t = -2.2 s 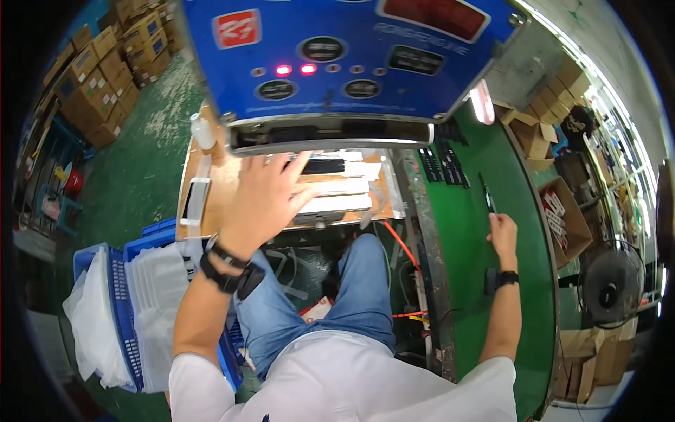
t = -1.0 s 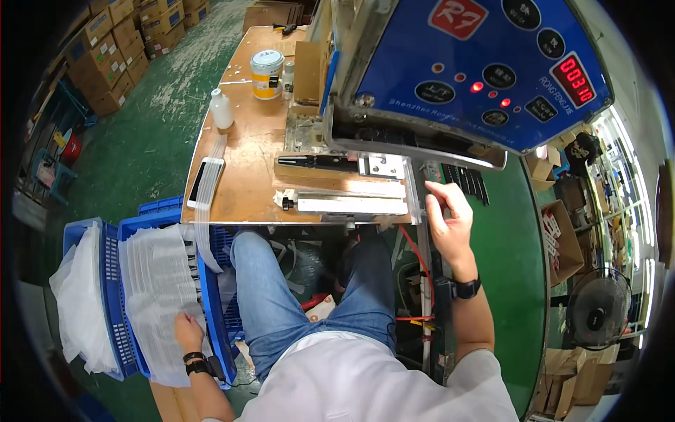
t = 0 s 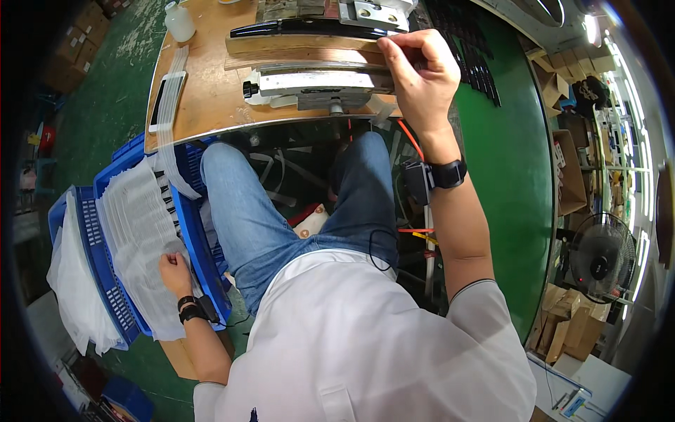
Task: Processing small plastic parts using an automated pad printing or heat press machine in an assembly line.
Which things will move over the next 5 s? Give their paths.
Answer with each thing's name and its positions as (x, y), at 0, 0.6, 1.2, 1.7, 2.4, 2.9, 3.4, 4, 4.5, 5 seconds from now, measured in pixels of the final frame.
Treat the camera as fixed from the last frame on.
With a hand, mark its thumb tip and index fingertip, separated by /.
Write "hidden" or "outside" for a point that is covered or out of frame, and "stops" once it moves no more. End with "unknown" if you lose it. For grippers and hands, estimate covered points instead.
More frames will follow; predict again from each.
white foam sheet: (142, 243) (141, 246) (148, 238) (68, 271) (72, 288) stops
long black plastic part: (311, 27) (311, 27) (311, 27) (311, 27) (311, 27) (311, 27) (498, 73) (488, 75) (488, 74) hidden
long black plastic part: hidden hidden hidden hidden hidden (191, 285) (161, 304) (157, 118) (284, 60) (361, 25)
left hand: (177, 254)/(175, 260) (176, 255)/(163, 255) (172, 252)/(168, 253) (55, 313)/(54, 314) (105, 284)/(114, 293) (172, 301)/(166, 288) (168, 308)/(159, 302) (151, 143)/(144, 125) (313, 54)/(310, 20) (152, 267)/(145, 262)
right hand: (381, 45)/(390, 45) (372, 74)/(379, 70) (381, 74)/(386, 61) (435, 61)/(436, 48) (431, 51)/(438, 35) (411, 45)/(409, 28) (492, 98)/(497, 92) (489, 96)/(497, 93) (481, 133)/(497, 116) (490, 121)/(496, 110)

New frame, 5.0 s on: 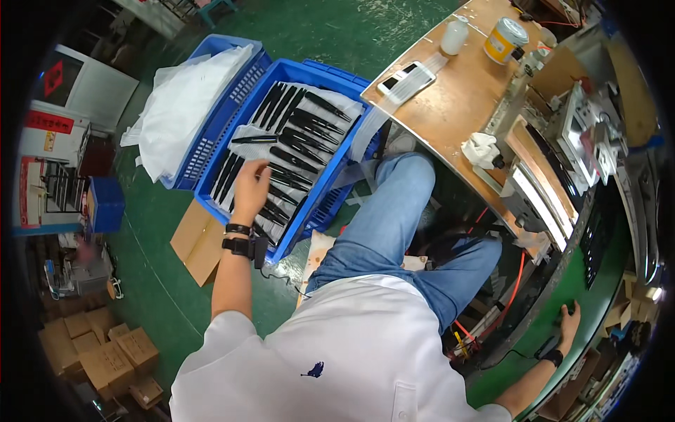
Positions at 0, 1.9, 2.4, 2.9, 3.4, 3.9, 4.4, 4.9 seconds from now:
long black plastic part: (551, 160) (562, 290) (566, 283) (570, 280) (575, 277) stops
long black plastic part: hidden (551, 169) (551, 169) (551, 169) (546, 164) (584, 301) (572, 289) (574, 278)
long black plastic part: hidden hidden (268, 175) (304, 156) (374, 84) (515, 150) (556, 179) (556, 179)
left hand: (274, 168)/(270, 158) (507, 192)/(527, 174) (281, 178)/(254, 171) (304, 165)/(293, 154) (404, 103)/(404, 81) (551, 192)/(571, 179) (319, 147)/(313, 135) (258, 144)/(260, 135)
right hand: (566, 304)/(575, 301) (554, 307)/(556, 312) (570, 295)/(572, 299) (574, 264)/(579, 261) (561, 205)/(568, 193) (567, 316)/(571, 317) (557, 310)/(563, 309) (561, 314)/(569, 307)

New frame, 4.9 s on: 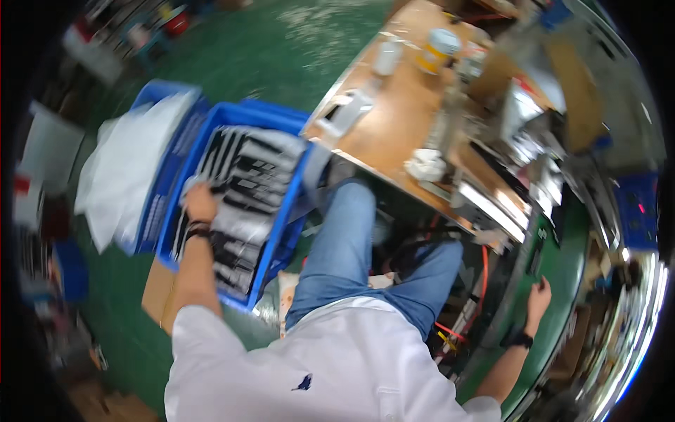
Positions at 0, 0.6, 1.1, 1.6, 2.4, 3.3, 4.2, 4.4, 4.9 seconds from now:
long black plastic part: (500, 171) (470, 162) (541, 254) (541, 252) hidden (545, 250) stops
long black plastic part: (208, 190) (260, 145) (504, 172) (498, 171) (498, 171) (550, 255) stops
long black plastic part: hidden hidden hidden hidden (237, 207) (452, 149) (497, 164) (497, 164) (474, 161)
long black plastic part: hidden hidden hidden hidden hidden (315, 220) (253, 199) (253, 195) (258, 149)
left hand: (206, 198)/(207, 188) (255, 156)/(254, 138) (495, 194)/(510, 171) (285, 184)/(273, 168) (239, 200)/(214, 196) (503, 195)/(517, 178) (249, 190)/(232, 188) (249, 189)/(226, 182) (269, 151)/(258, 135)
right hand: (536, 284)/(542, 276) (517, 202)/(523, 187) (542, 280)/(548, 276) (533, 275)/(539, 273) (532, 243)/(540, 230) (546, 279)/(551, 276) (544, 281)/(551, 277) (545, 284)/(551, 278) (515, 200)/(522, 183)

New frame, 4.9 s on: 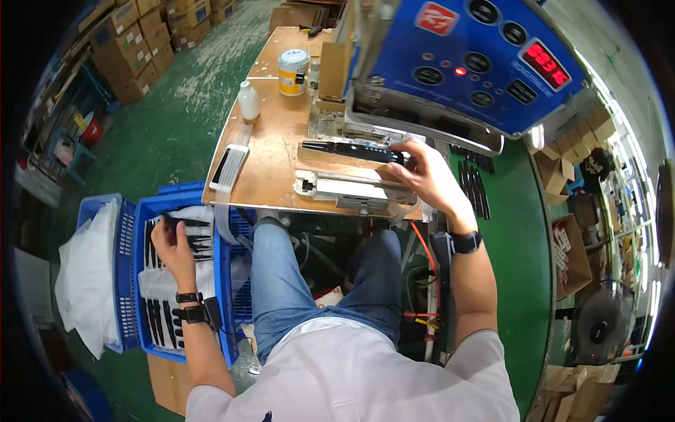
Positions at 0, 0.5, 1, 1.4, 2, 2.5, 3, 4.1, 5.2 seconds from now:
long black plastic part: (356, 152) (471, 179) (490, 202) (487, 198) (487, 198) hidden hidden hidden hidden
long black plastic part: (171, 227) (351, 152) (354, 151) (354, 151) (354, 151) (467, 177) (491, 202) hidden hidden
long black plastic part: (190, 258) (190, 258) (190, 258) (196, 258) (161, 228) (347, 150) (347, 151) (347, 151) (505, 216)
long black plastic part: hidden hidden hidden hidden hidden hidden hidden (186, 243) (354, 152)
left hand: (180, 225)/(168, 215) (367, 173)/(369, 149) (226, 233)/(218, 225) (190, 257)/(172, 260) (168, 230)/(156, 223) (360, 166)/(375, 141) (266, 203)/(265, 179) (183, 236)/(170, 233) (349, 187)/(355, 157)
right hand: (395, 167)/(396, 148) (480, 197)/(486, 190) (498, 224)/(504, 220) (505, 232)/(510, 224) (408, 169)/(409, 151) (473, 195)/(477, 187) (495, 220)/(500, 219) (425, 175)/(426, 159) (507, 230)/(510, 232)

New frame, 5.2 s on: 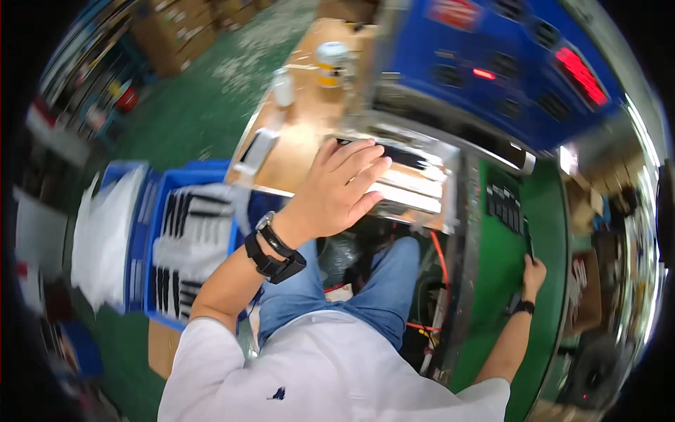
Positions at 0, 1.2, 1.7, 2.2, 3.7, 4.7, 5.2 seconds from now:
long black plastic part: (385, 152) (386, 151) (407, 153) (537, 232) hidden hidden hidden
long black plastic part: hidden (197, 221) (310, 142) (377, 152) hidden hidden hidden
long black plastic part: (211, 198) (211, 198) (211, 198) (211, 198) (211, 198) (214, 200) (203, 187)
left hand: (371, 187)/(380, 158) (204, 214)/(191, 209) (312, 151)/(314, 123) (390, 173)/(407, 152) (395, 187)/(402, 154) (214, 192)/(194, 186) (201, 179)/(195, 169)
right hand: (528, 255)/(531, 259) (485, 215)/(488, 196) (439, 180)/(445, 163) (534, 247)/(539, 250) (507, 257)/(532, 248) (518, 252)/(523, 245) (447, 194)/(450, 179)

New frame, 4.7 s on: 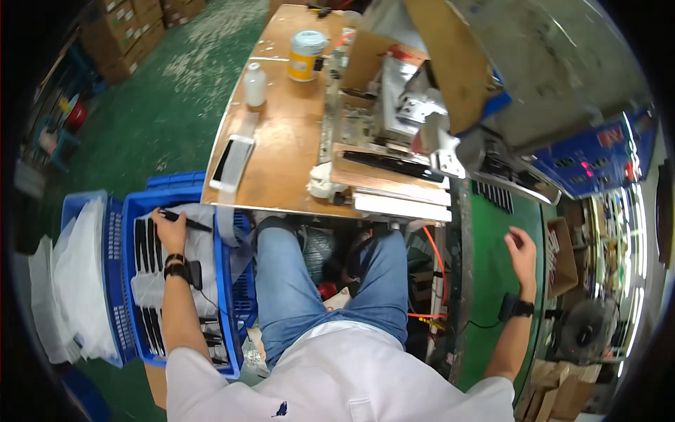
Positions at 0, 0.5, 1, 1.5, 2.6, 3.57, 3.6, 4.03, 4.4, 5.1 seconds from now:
long black plastic part: (392, 165) (392, 165) (424, 166) (483, 227) (480, 224) (480, 224) (480, 224) (480, 224) (480, 224) hidden
long black plastic part: (185, 220) (175, 212) (317, 147) (382, 151) (433, 145) (478, 193) (484, 202) (479, 229) (477, 216) hidden
long black plastic part: hidden hidden hidden hidden (147, 317) (385, 160) stops
left hand: (184, 212)/(161, 208) (174, 206)/(163, 194) (340, 170)/(342, 146) (404, 218)/(417, 177) (148, 325)/(144, 325) (385, 179)/(401, 152) (390, 180)/(404, 153) (219, 208)/(207, 188) (143, 321)/(140, 321) (152, 322)/(146, 323)
right hand: (508, 239)/(510, 231) (456, 200)/(457, 184) (449, 190)/(458, 174) (485, 248)/(491, 247) (497, 232)/(499, 225) (496, 226)/(502, 217) (499, 234)/(505, 227) (485, 255)/(491, 251) (484, 246)/(486, 235) (460, 197)/(464, 178)

